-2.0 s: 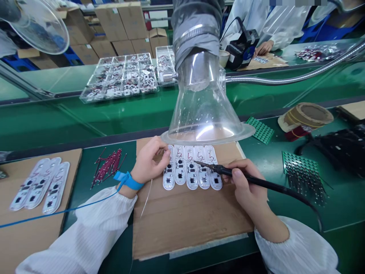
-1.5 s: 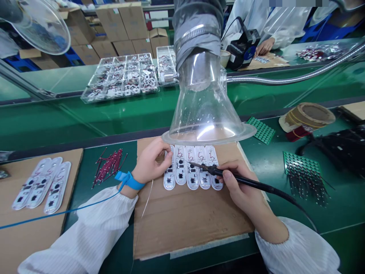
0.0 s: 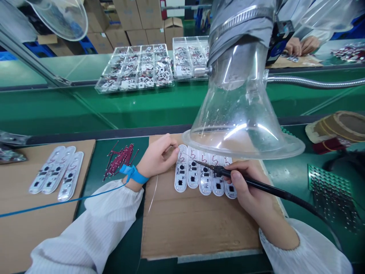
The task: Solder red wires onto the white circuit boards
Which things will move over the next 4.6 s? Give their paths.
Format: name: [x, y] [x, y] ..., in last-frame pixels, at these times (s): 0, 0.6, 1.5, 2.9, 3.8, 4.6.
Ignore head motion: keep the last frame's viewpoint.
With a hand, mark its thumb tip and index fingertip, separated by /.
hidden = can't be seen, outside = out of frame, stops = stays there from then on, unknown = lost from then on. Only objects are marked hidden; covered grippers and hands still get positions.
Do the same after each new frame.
black soldering iron: [235, 176] [237, 177] [228, 179] [225, 181] [217, 182] [258, 170]
thin solder wire: [156, 183] [156, 183] [155, 184] [151, 183] [152, 183] [148, 186]
left hand: [177, 148]/[173, 155] [175, 148]/[174, 152] [173, 150]/[171, 153] [167, 149]/[164, 153] [169, 151]/[166, 156] [162, 143]/[161, 142]
right hand: [231, 171]/[226, 171] [233, 171]/[229, 170] [222, 174]/[220, 172] [219, 180]/[214, 174] [207, 180]/[204, 176] [252, 175]/[240, 165]

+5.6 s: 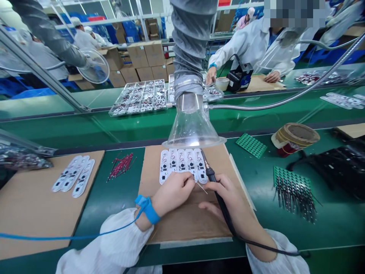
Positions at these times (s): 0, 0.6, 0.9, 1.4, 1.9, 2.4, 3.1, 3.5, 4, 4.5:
black soldering iron: [217, 190] [232, 185] [243, 190] [244, 197] [241, 199] [239, 199] [236, 200] [234, 199] [230, 199] [228, 198]
thin solder wire: [198, 184] [141, 206] [146, 193] [149, 194] stops
left hand: [191, 181]/[192, 192] [165, 172]/[165, 175] [164, 160]/[163, 162] [168, 167]/[165, 171] [169, 168]/[167, 173] [170, 168]/[167, 172] [170, 168]/[168, 172] [170, 168]/[168, 173] [166, 165]/[166, 166] [168, 166]/[167, 168]
right hand: [199, 196]/[201, 189] [220, 182]/[220, 189] [230, 186]/[237, 178] [239, 190]/[237, 192] [234, 193]/[233, 192] [232, 194]/[231, 192] [229, 195]/[228, 192] [229, 195]/[228, 192] [223, 194]/[222, 191] [222, 194]/[221, 191]

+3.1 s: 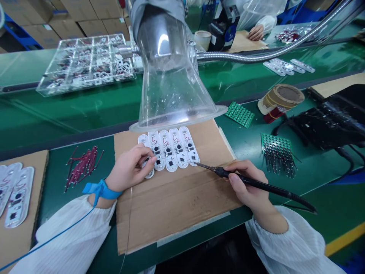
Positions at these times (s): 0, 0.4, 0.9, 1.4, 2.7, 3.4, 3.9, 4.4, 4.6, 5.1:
black soldering iron: [234, 177] [233, 177] [228, 177] [226, 177] [220, 179] [213, 182] [211, 182] [210, 182] [211, 182] [208, 183]
right hand: [226, 173]/[225, 170] [227, 173]/[226, 170] [221, 173]/[218, 170] [220, 173]/[218, 170] [214, 178]/[213, 173] [206, 178]/[205, 175] [203, 179]/[202, 176] [203, 179]/[201, 175] [205, 179]/[203, 175] [200, 180]/[199, 176]

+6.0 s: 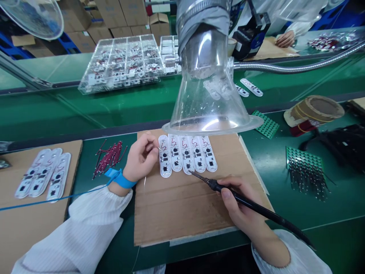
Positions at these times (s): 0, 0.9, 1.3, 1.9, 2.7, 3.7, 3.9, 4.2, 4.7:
black soldering iron: [228, 193] [219, 182] [220, 182] [219, 182] [215, 182] [216, 181] [209, 188] [205, 189] [204, 187]
thin solder wire: [145, 184] [142, 184] [142, 184] [142, 185] [142, 185] [139, 185] [132, 192] [133, 195] [132, 196]
left hand: [157, 147]/[158, 149] [161, 152]/[160, 154] [161, 153]/[162, 155] [161, 154]/[161, 156] [161, 156]/[162, 157] [156, 159]/[156, 160] [151, 162]/[150, 164] [153, 165]/[153, 166] [154, 166]/[153, 167]
right hand: [220, 189]/[219, 184] [211, 178]/[209, 175] [212, 177]/[210, 174] [211, 179]/[209, 176] [208, 179]/[206, 176] [209, 181]/[207, 176] [202, 184]/[200, 180] [197, 184]/[195, 181] [197, 185]/[195, 182]

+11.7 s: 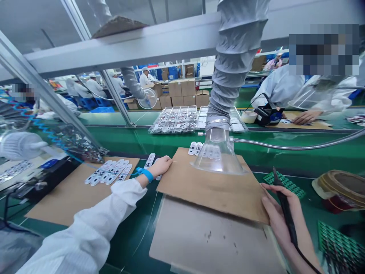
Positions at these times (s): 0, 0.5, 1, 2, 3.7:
black soldering iron: [283, 202] hidden hidden [269, 218] hidden
thin solder wire: [152, 209] [138, 214] [177, 175] [130, 210] [98, 244]
brown cardboard work sheet: [211, 183] hidden hidden [208, 211] [208, 211]
white oval circuit board: hidden [163, 160] [191, 188] stops
white oval circuit board: [150, 161] [150, 161] [150, 161] [149, 163] [190, 198]
left hand: [173, 161]/[173, 167] [167, 168]/[161, 166] [178, 172]/[171, 174] [149, 162]/[145, 163] [125, 179]/[118, 182]

